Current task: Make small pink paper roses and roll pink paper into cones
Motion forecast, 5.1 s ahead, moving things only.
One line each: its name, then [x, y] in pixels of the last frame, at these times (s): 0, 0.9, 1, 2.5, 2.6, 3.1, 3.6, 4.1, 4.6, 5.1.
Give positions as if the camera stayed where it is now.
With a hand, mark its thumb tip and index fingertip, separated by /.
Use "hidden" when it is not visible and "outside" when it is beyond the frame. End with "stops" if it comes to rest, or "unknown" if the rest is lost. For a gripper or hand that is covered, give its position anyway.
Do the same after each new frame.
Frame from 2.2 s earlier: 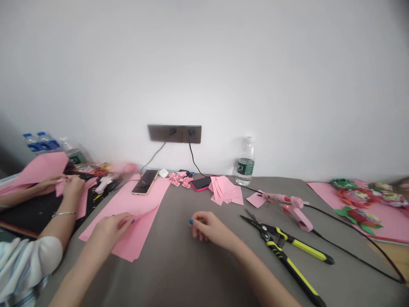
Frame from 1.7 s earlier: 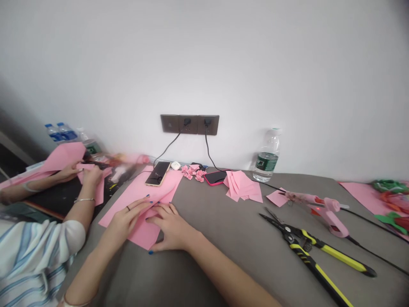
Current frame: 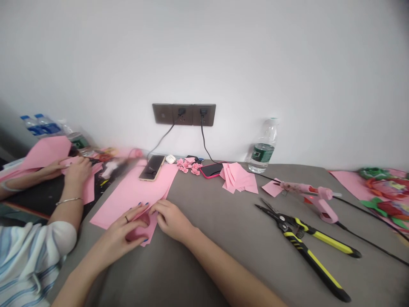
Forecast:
large pink paper sheet: [135, 196] [135, 196] [135, 196] [241, 235] [235, 230] [229, 232] [224, 230] stops
left hand: [144, 234]/[148, 227] [135, 218]/[142, 209] [131, 219]/[143, 210] [207, 233]/[213, 226] [210, 228]/[212, 227] [200, 224]/[197, 236] [193, 218]/[192, 205] [191, 224]/[195, 209] stops
right hand: [161, 216]/[149, 219] [144, 210]/[144, 216] [146, 208]/[147, 215] [333, 284]/[299, 255] [304, 254]/[280, 235] [240, 255]/[233, 227] [233, 249]/[225, 221] [233, 247]/[225, 219] stops

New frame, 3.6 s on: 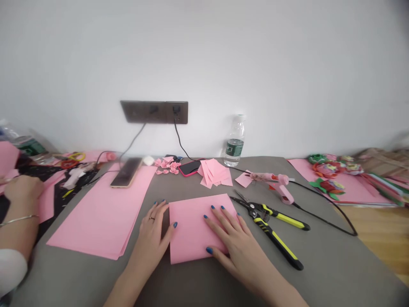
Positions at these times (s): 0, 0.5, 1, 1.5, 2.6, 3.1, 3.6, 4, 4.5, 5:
left hand: [170, 221]/[169, 207] [169, 226]/[173, 210] [169, 227]/[173, 211] [169, 227]/[174, 210] [169, 226]/[173, 208] [170, 227]/[173, 209] [173, 223]/[179, 214] [190, 219]/[193, 206] [191, 222]/[196, 204] [193, 221]/[196, 203]
right hand: [211, 245]/[203, 218] [211, 242]/[202, 216] [212, 242]/[203, 215] [212, 243]/[203, 215] [207, 248]/[202, 215] [208, 248]/[204, 215] [207, 248]/[202, 216] [208, 246]/[203, 215] [201, 280]/[200, 231] [249, 284]/[249, 247]

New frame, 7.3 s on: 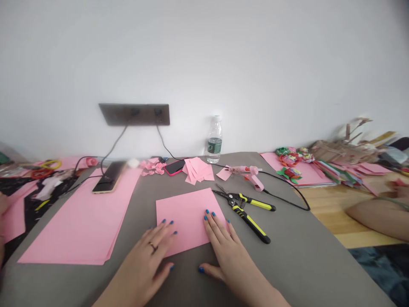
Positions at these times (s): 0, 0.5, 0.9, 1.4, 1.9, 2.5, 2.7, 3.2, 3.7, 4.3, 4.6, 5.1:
large pink paper sheet: [189, 221] [191, 204] [190, 225] [191, 227] [185, 236] [187, 246] [188, 245] [191, 246] [189, 245] [189, 250] [190, 251] [186, 238]
left hand: [163, 253]/[177, 233] [151, 223]/[157, 219] [163, 214]/[171, 216] [179, 233]/[183, 220] [168, 214]/[171, 218] [171, 225]/[172, 233] [172, 225]/[172, 232] [166, 222]/[171, 230] [168, 219]/[170, 234] [160, 219]/[169, 231] [160, 215]/[163, 210] [196, 230]/[198, 206]
right hand: [203, 262]/[200, 222] [238, 215]/[232, 197] [200, 204]/[197, 213] [202, 202]/[203, 214] [204, 202]/[196, 214] [210, 200]/[202, 211] [211, 200]/[205, 213] [211, 201]/[204, 209] [210, 202]/[203, 210] [210, 202]/[202, 209] [203, 202]/[197, 209] [204, 201]/[201, 208]

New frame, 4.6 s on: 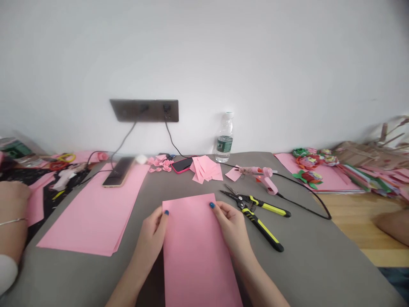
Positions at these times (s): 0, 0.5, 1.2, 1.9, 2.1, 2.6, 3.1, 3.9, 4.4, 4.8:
large pink paper sheet: [196, 252] [192, 238] [193, 240] [193, 238] [192, 238] [192, 236] [192, 236] [193, 239] stops
left hand: [166, 212]/[169, 207] [201, 230]/[205, 206] [191, 231]/[182, 204] [171, 235]/[176, 211] [172, 236]/[176, 211] [170, 224]/[177, 213] [176, 217]/[179, 206] [175, 212]/[179, 198] [169, 222]/[176, 211] [148, 260]/[166, 263]
right hand: [211, 203]/[204, 210] [212, 202]/[208, 209] [214, 202]/[209, 208] [213, 203]/[209, 209] [212, 203]/[210, 211] [215, 205]/[216, 211] [215, 205]/[216, 211] [217, 202]/[215, 194] [187, 202]/[174, 201] [187, 203]/[174, 201]

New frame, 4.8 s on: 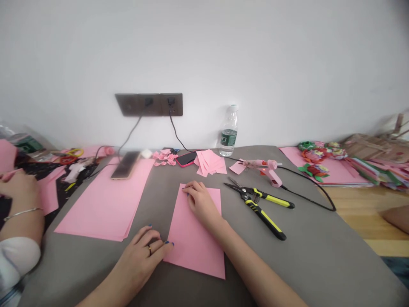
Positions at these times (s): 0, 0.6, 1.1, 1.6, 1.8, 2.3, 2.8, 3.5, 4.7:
large pink paper sheet: [197, 228] [198, 228] [199, 220] [184, 205] [190, 215] [192, 216] [191, 220] stops
left hand: [156, 245]/[172, 247] [162, 253]/[176, 252] [169, 228]/[173, 230] [159, 227]/[156, 221] [166, 250]/[164, 255] [199, 229]/[203, 210] [192, 221]/[194, 200] [187, 204]/[193, 189] [188, 206]/[190, 187]
right hand: [192, 194]/[178, 193] [195, 193]/[183, 189] [237, 202]/[233, 192] [218, 222]/[217, 224] [229, 221]/[234, 224] [226, 194]/[229, 198] [219, 212]/[202, 205] [221, 222]/[205, 217] [221, 224]/[205, 222]

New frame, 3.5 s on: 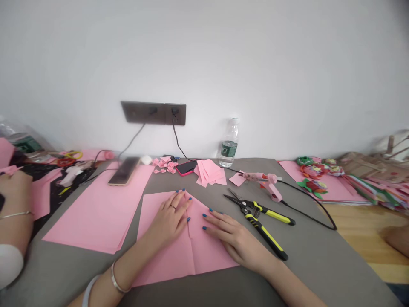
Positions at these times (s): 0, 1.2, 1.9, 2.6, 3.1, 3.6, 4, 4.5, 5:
left hand: [186, 215]/[192, 199] [187, 217]/[190, 197] [190, 221]/[190, 197] [192, 227]/[189, 199] [194, 228]/[189, 196] [194, 228]/[189, 197] [192, 229]/[188, 199] [201, 221]/[203, 204] [194, 212]/[195, 194]
right hand: [220, 237]/[203, 230] [220, 239]/[204, 236] [220, 239]/[204, 236] [222, 240]/[204, 237] [196, 217]/[186, 200] [191, 223]/[186, 200] [229, 257]/[224, 225] [232, 245]/[221, 226] [205, 241]/[204, 215]

